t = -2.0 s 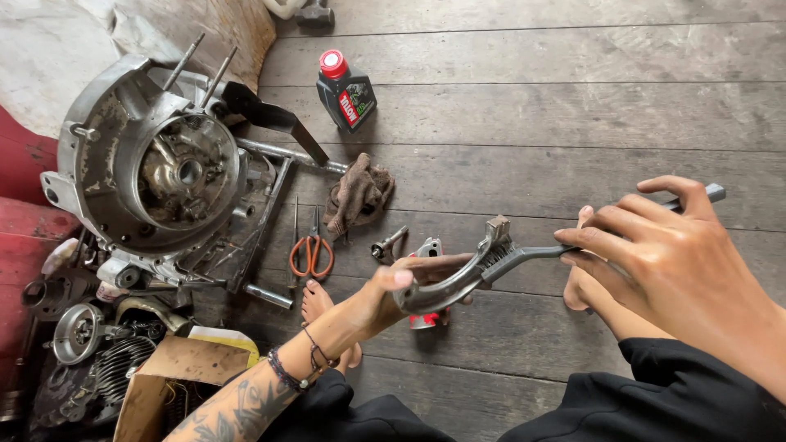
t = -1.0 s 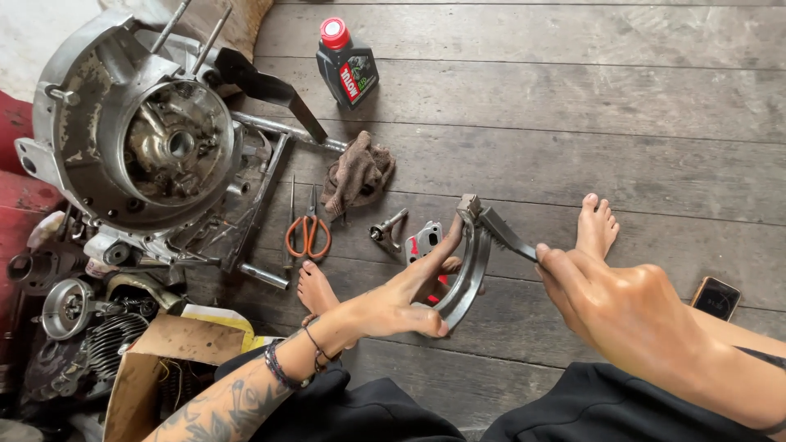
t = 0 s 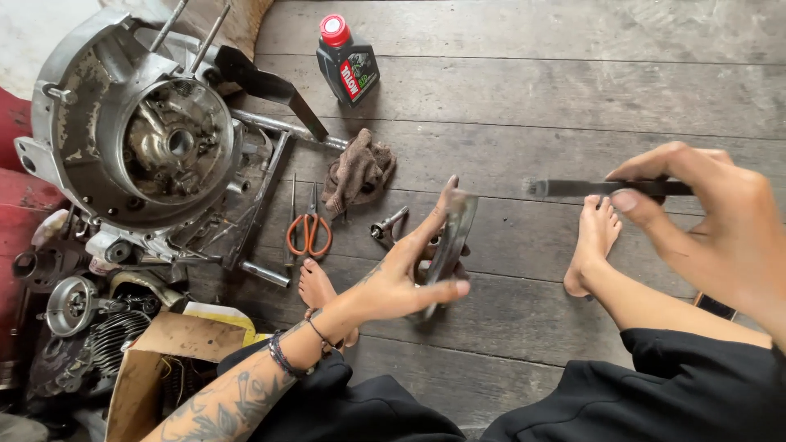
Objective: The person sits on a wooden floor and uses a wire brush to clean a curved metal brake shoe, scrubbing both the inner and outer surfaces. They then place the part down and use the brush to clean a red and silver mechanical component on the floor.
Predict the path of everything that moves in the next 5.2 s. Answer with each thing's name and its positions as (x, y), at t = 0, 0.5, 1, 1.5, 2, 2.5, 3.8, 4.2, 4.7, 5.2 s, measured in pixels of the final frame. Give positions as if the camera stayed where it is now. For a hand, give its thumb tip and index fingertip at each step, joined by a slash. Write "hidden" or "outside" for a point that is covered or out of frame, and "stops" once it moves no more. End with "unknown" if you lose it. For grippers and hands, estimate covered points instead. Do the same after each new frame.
curved metal brake shoe: (450, 252) (448, 263) (456, 271) (460, 275) (460, 279) (466, 295) (457, 282) (454, 271) (453, 260) (426, 273)
gray wire brush: (620, 188) (646, 204) (658, 244) (650, 251) (650, 253) (671, 233) (648, 231) (649, 228) (665, 197) (639, 191)
left hand: (465, 290)/(452, 181) (467, 270)/(490, 209) (462, 286)/(493, 238) (464, 294)/(494, 248) (459, 299)/(494, 256) (466, 303)/(512, 262) (468, 297)/(476, 261) (472, 281)/(476, 250) (470, 274)/(473, 234) (434, 212)/(466, 225)
right hand: (618, 207)/(625, 180) (593, 255)/(625, 215) (539, 301)/(615, 264) (532, 310)/(608, 286) (534, 313)/(603, 280) (575, 293)/(638, 253) (534, 281)/(578, 232) (541, 288)/(608, 258) (587, 217)/(651, 211) (633, 204)/(626, 179)

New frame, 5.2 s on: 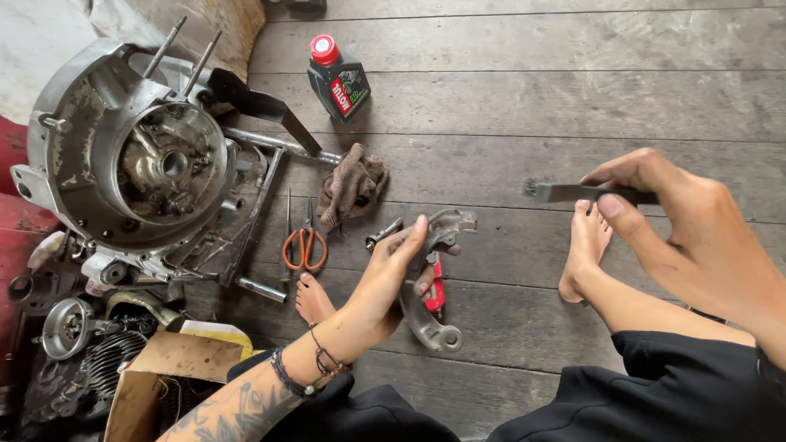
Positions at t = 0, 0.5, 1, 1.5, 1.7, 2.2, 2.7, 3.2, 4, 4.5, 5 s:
curved metal brake shoe: (415, 280) (424, 273) (429, 302) (427, 303) (427, 310) (411, 271) (408, 260) (418, 263) (439, 213) (405, 214) (411, 220)
gray wire brush: (614, 194) (564, 244) (551, 245) (573, 211) (542, 247) (531, 268) (545, 260) (524, 285) (552, 180) (563, 202) (563, 216)
left hand: (420, 220)/(452, 232) (420, 215)/(456, 201) (443, 228)/(485, 217) (443, 227)/(483, 214) (450, 236)/(486, 223) (427, 219)/(446, 192) (425, 215)/(438, 176) (399, 199)/(417, 173) (408, 206)/(444, 248) (382, 191)/(441, 205) (380, 191)/(441, 218)
right hand: (609, 207)/(602, 183) (545, 263)/(531, 232) (529, 271)/(495, 258) (542, 245)/(512, 227) (503, 264)/(484, 264) (507, 291)/(478, 292) (526, 292)/(497, 282) (504, 343)/(483, 264) (532, 195)/(512, 178) (566, 219)/(537, 193) (568, 231)/(573, 210)

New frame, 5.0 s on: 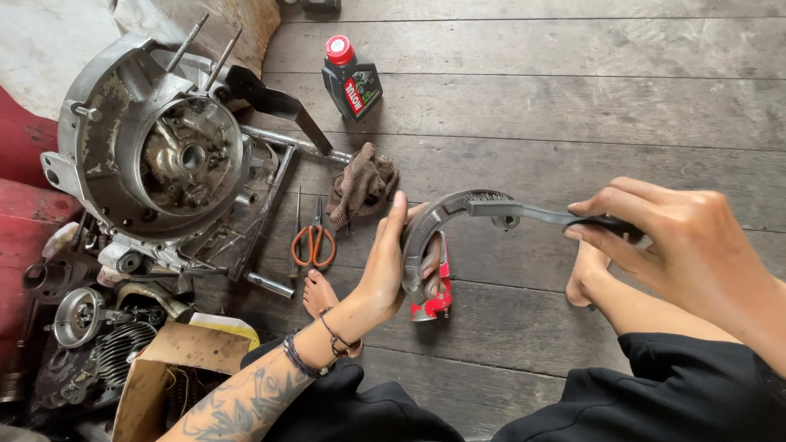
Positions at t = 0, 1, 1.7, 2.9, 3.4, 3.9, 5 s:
curved metal brake shoe: (427, 221) (434, 226) (427, 212) (447, 235) (472, 60) (475, 281) (494, 279)
gray wire brush: (580, 221) (566, 251) (605, 239) (533, 280) outside (587, 314) (550, 262)
left hand: (398, 191)/(457, 220) (406, 206)/(458, 234) (402, 203)/(445, 206) (432, 221)/(472, 235) (461, 29)/(509, 17) (462, 289)/(463, 251) (486, 284)/(487, 253)
right hand: (584, 237)/(590, 216) (559, 268)/(559, 247) (604, 255)/(617, 244) (533, 285)/(535, 266) outside/(785, 89) (595, 327)/(580, 329) (476, 318)/(525, 289)

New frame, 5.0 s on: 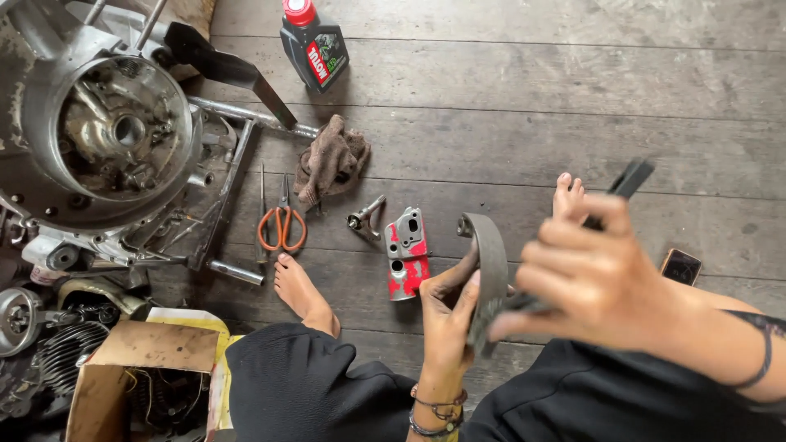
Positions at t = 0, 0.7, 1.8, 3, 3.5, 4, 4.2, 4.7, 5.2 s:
curved metal brake shoe: (491, 273) (485, 269) (505, 261) (510, 279) (510, 290) (528, 312) (522, 302) (539, 321) (517, 287)
gray wire brush: (562, 258) (572, 261) (637, 243) (618, 269) (651, 229) (656, 212) (634, 249) (651, 220) (624, 235)
left hand: (484, 279)/(483, 244) (477, 275)/(475, 238) (501, 299)/(487, 251) (500, 320)/(510, 293) (498, 341)/(513, 297) (512, 357)/(511, 340) (509, 353)/(520, 319) (518, 374)/(530, 343) (507, 331)/(515, 303)
right hand: (480, 323)/(535, 289) (488, 323)/(537, 296) (524, 283)/(584, 261) (512, 332)/(579, 300) (531, 276)/(593, 257) (556, 246)/(625, 229) (544, 310)/(581, 266) (577, 241)/(638, 245) (537, 280)/(571, 247)

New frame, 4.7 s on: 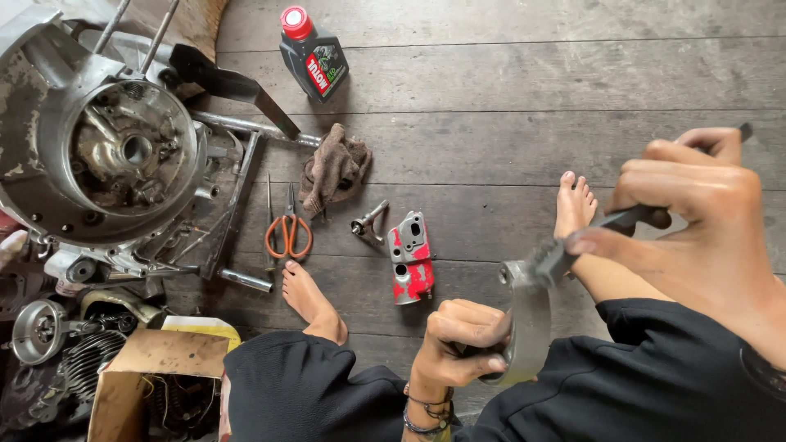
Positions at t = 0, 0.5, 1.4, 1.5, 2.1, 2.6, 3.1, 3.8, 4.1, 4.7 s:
curved metal brake shoe: (529, 319) (508, 287) (498, 277) (492, 274) (473, 288) (462, 286) stops
gray wire brush: (632, 215) (607, 231) (577, 257) (573, 256) (560, 272) (586, 258) (588, 252) (563, 272) (564, 270) (569, 268)
left hand: (509, 372)/(521, 342) (499, 331)/(507, 303) (494, 291)/(492, 251) (488, 281)/(498, 262) (457, 274)/(476, 260) (444, 271)/(458, 252) (440, 272)/(453, 252) stops
right hand: (562, 239)/(622, 240) (524, 279)/(557, 245) (491, 313)/(547, 281) (483, 309)/(539, 279) (497, 335)/(532, 300) (495, 315)/(557, 283) (493, 307)/(557, 279) (495, 331)/(534, 300) (493, 325)/(540, 296) (492, 322)/(540, 300)

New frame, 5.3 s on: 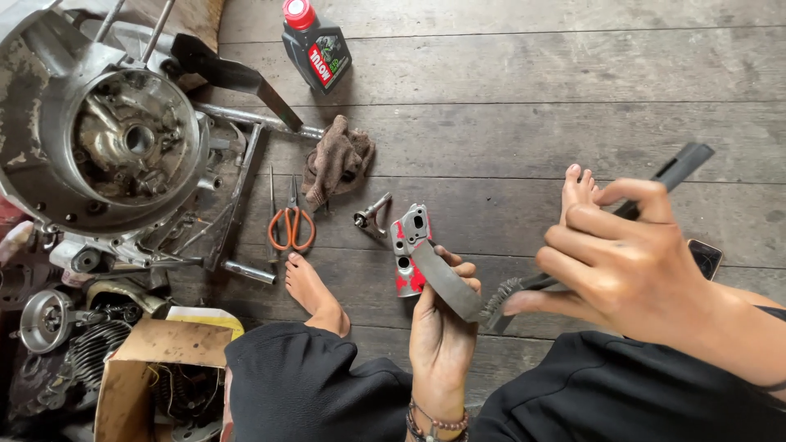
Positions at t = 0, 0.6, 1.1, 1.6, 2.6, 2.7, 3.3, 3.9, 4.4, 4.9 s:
gray wire brush: (594, 246) (588, 251) (583, 255) (574, 259) (582, 254) (582, 254) (580, 255) (582, 256) (590, 252) (584, 233)
right hand: (502, 297)/(563, 268) (495, 309)/(554, 275) (492, 309)/(549, 283) (499, 312)/(544, 287) (502, 309)/(551, 284) (501, 307)/(551, 284) (505, 312)/(550, 285) (503, 311)/(551, 285) (499, 315)/(555, 281) (513, 284)/(548, 252)

